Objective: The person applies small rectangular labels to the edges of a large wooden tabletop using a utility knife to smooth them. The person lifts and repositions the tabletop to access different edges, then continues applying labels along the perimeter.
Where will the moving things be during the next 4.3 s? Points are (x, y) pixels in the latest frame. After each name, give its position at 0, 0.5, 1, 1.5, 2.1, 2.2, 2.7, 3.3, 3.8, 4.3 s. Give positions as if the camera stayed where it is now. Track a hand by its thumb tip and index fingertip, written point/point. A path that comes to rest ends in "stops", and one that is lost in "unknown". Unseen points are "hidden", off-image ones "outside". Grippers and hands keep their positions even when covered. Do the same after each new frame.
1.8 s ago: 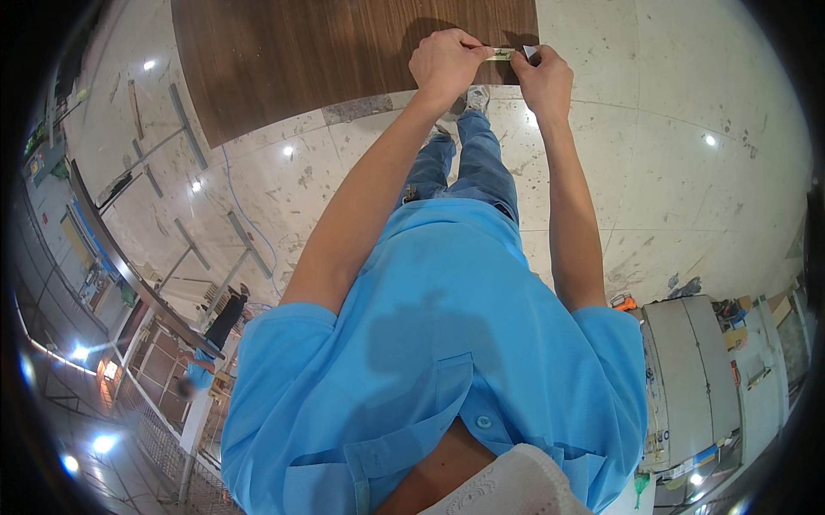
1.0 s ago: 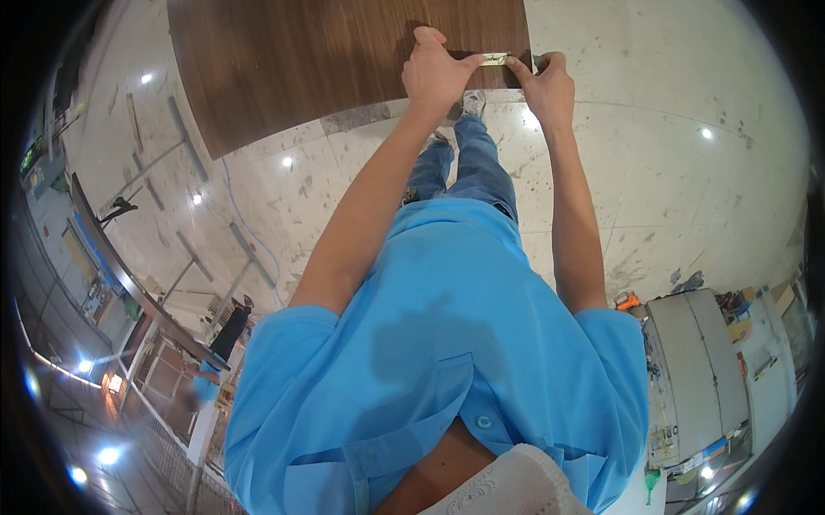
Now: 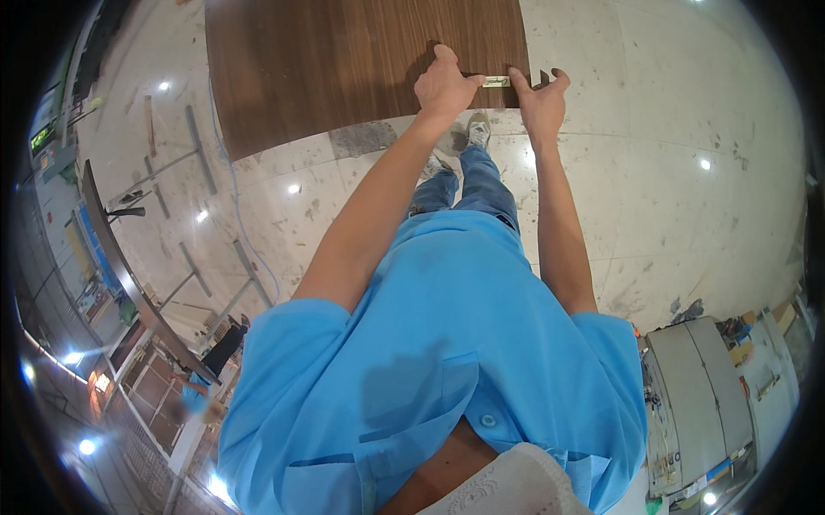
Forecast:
metal utility knife blade: (543, 79) (537, 78) (537, 78) (568, 142) (575, 178) (573, 182) (575, 155) (569, 167) (568, 172) (565, 178)
left hand: (482, 82)/(450, 63) (492, 87)/(457, 56) (476, 82)/(447, 54) (497, 85)/(456, 51) (473, 75)/(451, 50) (472, 73)/(453, 49) (472, 89)/(468, 73) (477, 88)/(475, 82) (475, 76)/(469, 70) (475, 73)/(467, 70)
right hand: (507, 73)/(554, 74) (503, 80)/(544, 68) (505, 80)/(543, 74) (553, 136)/(575, 135) (564, 170)/(579, 171) (562, 175)/(576, 176) (562, 151)/(571, 149) (557, 163)/(564, 163) (560, 169)/(563, 170) (556, 176)/(559, 178)

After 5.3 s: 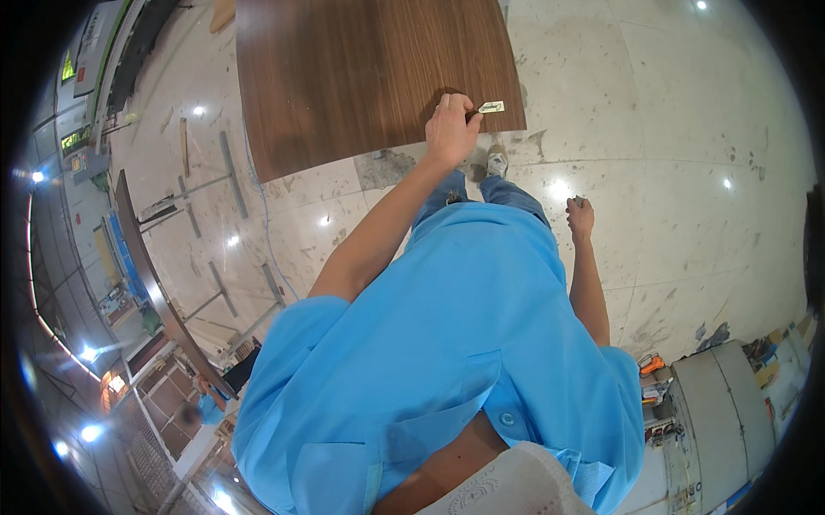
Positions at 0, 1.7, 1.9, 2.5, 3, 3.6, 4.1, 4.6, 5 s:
metal utility knife blade: (579, 202) (470, 140) (386, 91) hidden hidden hidden hidden hidden hidden
left hand: (479, 117)/(468, 110) (475, 158)/(476, 164) (396, 98)/(395, 109) (388, 101)/(386, 111) (387, 93)/(388, 103) stops
right hand: (569, 200)/(572, 202) (497, 137)/(497, 132) (502, 103)/(513, 94) (500, 114)/(525, 107) (503, 107)/(529, 105) (523, 99)/(521, 92) (525, 100)/(523, 97) (528, 95)/(521, 94) (531, 95)/(523, 95)

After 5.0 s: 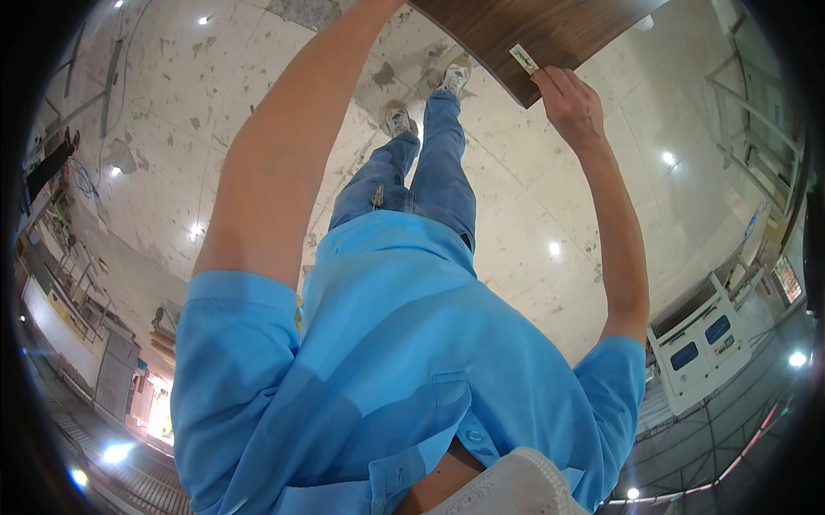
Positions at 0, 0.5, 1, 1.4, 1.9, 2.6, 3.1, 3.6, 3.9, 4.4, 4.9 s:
metal utility knife blade: hidden hidden hidden hidden hidden hidden hidden outside (283, 76) (236, 177) (145, 148)
left hand: outside outside outside outside outside outside outside outside (275, 163)/(280, 166) (232, 179)/(241, 176) (148, 146)/(157, 145)
right hand: (544, 84)/(540, 78) (546, 91)/(541, 77) (540, 86)/(538, 80) (541, 77)/(541, 73) (544, 81)/(544, 70) (543, 71)/(543, 65) (605, 8)/outside (430, 128)/(412, 129) (334, 37)/(333, 43) (197, 56)/(192, 57) (142, 63)/(143, 63)

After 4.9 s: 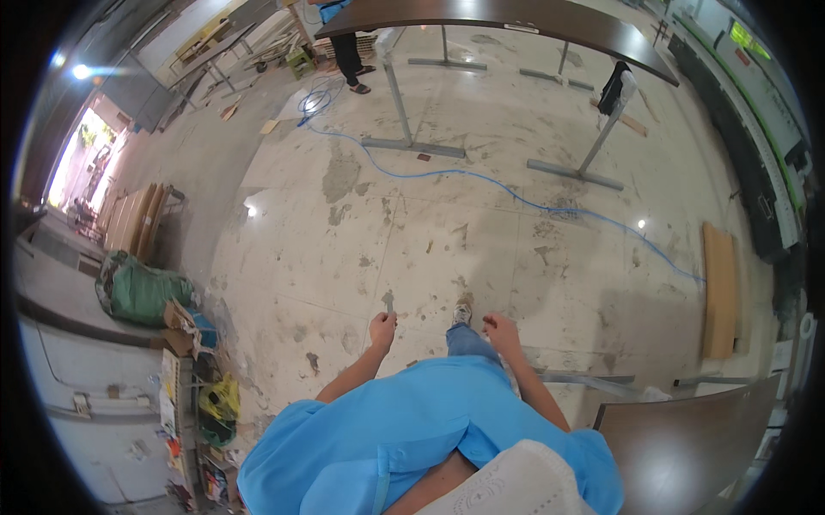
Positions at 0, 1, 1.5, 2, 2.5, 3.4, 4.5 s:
metal utility knife blade: (389, 305) (349, 196) (381, 170) (438, 95) (466, 109) (558, 244) (595, 456)
left hand: (394, 313)/(394, 321) (352, 204)/(352, 214) (382, 171)/(381, 181) (438, 98)/(438, 105) (466, 114)/(460, 118) (569, 227)/(562, 234) (605, 245)/(599, 245)
right hand: (488, 325)/(486, 318) (510, 266)/(507, 268) (487, 204)/(485, 208) (498, 120)/(500, 123) (460, 108)/(467, 107) (546, 250)/(549, 252) (597, 460)/(589, 472)

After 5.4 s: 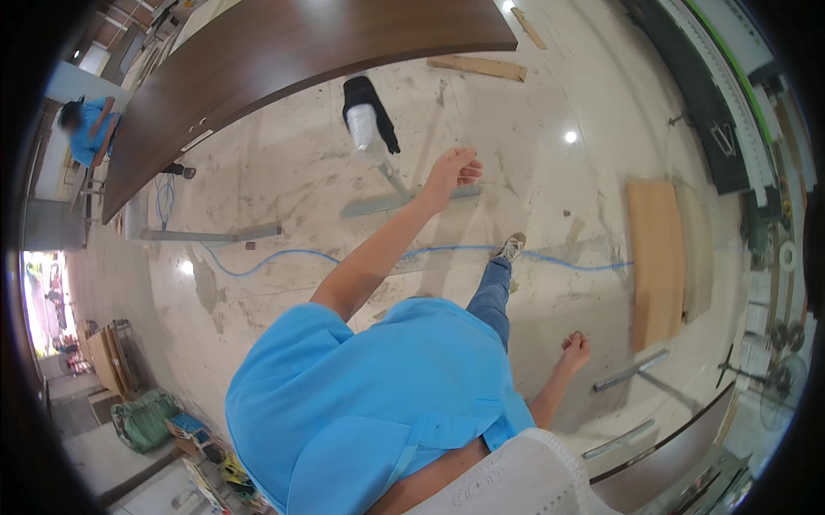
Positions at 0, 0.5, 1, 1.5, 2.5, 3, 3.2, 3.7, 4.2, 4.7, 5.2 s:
large wooden panel with white sticker: (251, 64) (251, 64) (251, 64) (251, 64) (251, 64) (251, 64) (251, 64) (251, 64) (251, 64) (251, 64) (249, 44)
left hand: (470, 150)/(474, 156) (460, 45)/(459, 62) (466, 75)/(455, 91) (470, 88)/(468, 100) (479, 110)/(484, 141) (481, 110)/(482, 138) (474, 98)/(475, 124) (466, 72)/(463, 96) (422, 22)/(423, 27) outside unknown
right hand: (580, 332)/(576, 332) (624, 134)/(620, 135) (516, 21)/(512, 28) outside outside outside outside outside unknown

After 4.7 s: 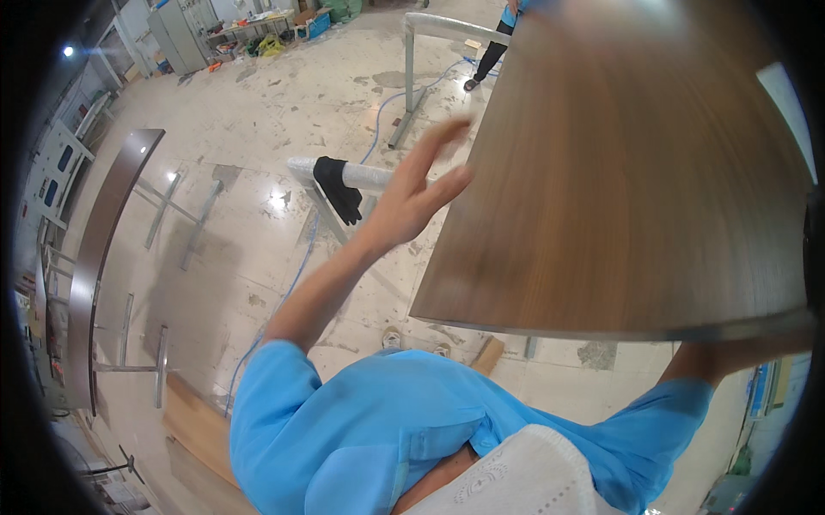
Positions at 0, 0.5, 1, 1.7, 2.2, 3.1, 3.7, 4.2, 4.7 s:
large wooden panel with white sticker: (625, 161) (461, 96) (341, 55) (382, 99) (454, 181) (492, 230) (470, 245) (455, 289) (464, 283)
right hand: (763, 270)/(756, 247) (750, 81)/(704, 28) (438, 270)/(400, 276) (498, 288)/(480, 293) (584, 322)/(570, 334) (621, 331)/(618, 340) (599, 332)/(612, 331) (541, 343)/(566, 341) (455, 335)/(484, 322)

